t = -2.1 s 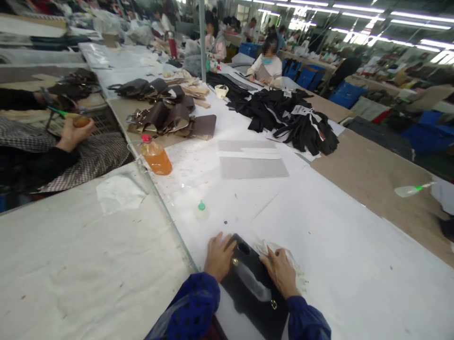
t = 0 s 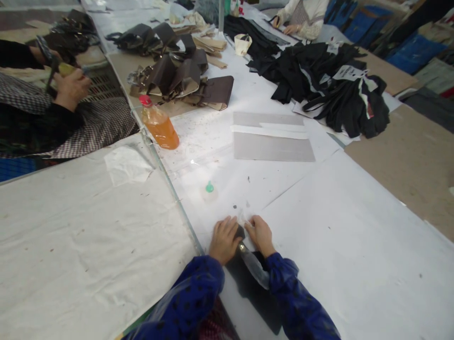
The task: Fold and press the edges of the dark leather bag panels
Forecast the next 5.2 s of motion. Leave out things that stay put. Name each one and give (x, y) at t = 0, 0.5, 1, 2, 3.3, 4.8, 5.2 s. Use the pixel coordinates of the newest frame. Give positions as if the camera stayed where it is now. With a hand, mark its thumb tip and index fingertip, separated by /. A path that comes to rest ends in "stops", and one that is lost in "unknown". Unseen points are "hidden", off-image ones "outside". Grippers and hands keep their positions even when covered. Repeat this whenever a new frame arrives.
clear squeeze bottle with green nozzle: (209, 193) (209, 193) (209, 193) (209, 193) (225, 205) (220, 200) (220, 197)
small white wiping cloth: (243, 221) (248, 223) (250, 230) (252, 235) (292, 262) (291, 255) (288, 258)
black leather bag panel with wrapped handle: (254, 277) (254, 275) (255, 275) (256, 282) (259, 285) stops
left hand: (238, 236)/(240, 224) (238, 237)/(240, 225) (239, 237)/(240, 225) (240, 238)/(241, 225) (230, 211)/(232, 199) (225, 206)/(222, 194) (237, 247)/(248, 237)
right hand: (246, 224)/(250, 227) (249, 226)/(254, 228) (252, 230)/(256, 233) (253, 231)/(257, 233) (291, 255)/(295, 254) (292, 255)/(294, 254) (283, 251)/(284, 253)

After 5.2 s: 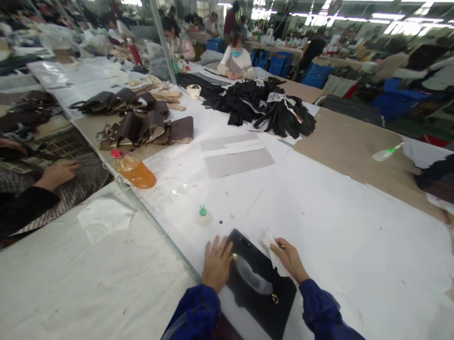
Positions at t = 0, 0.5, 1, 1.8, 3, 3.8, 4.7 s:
small white wiping cloth: (273, 248) (243, 241) (251, 251) (242, 238) (237, 235) (245, 244) (253, 251)
black leather bag panel with wrapped handle: (256, 282) (248, 278) (249, 278) (249, 279) (248, 279) (251, 279) (252, 279)
right hand: (267, 244)/(270, 245) (242, 239)/(245, 241) (248, 247)/(252, 250) (241, 237)/(246, 240) (237, 235)/(241, 236) (241, 240)/(246, 242) (250, 239)/(256, 243)

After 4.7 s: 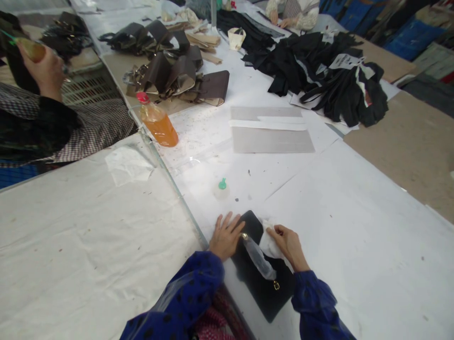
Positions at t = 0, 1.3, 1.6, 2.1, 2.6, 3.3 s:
small white wiping cloth: (268, 240) (266, 231) (270, 242) (260, 224) (282, 219) (310, 231)
right hand: (268, 228)/(273, 233) (264, 227)/(269, 232) (268, 229)/(273, 236) (257, 217)/(262, 220) (279, 212)/(282, 211) (317, 241)/(322, 233)

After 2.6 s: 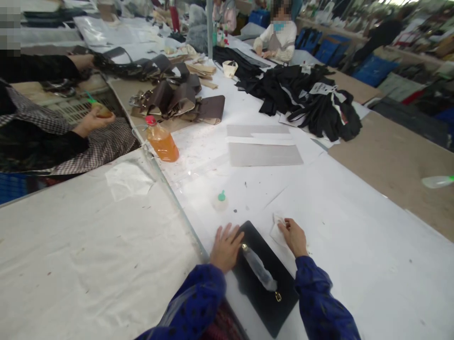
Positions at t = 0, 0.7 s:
small white wiping cloth: (279, 228) (304, 236)
right hand: (275, 221)/(278, 220) (311, 245)/(315, 239)

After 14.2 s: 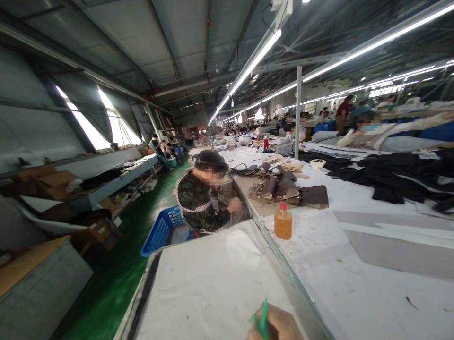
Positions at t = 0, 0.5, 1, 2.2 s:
clear squeeze bottle with green nozzle: hidden hidden (233, 306) (238, 338)

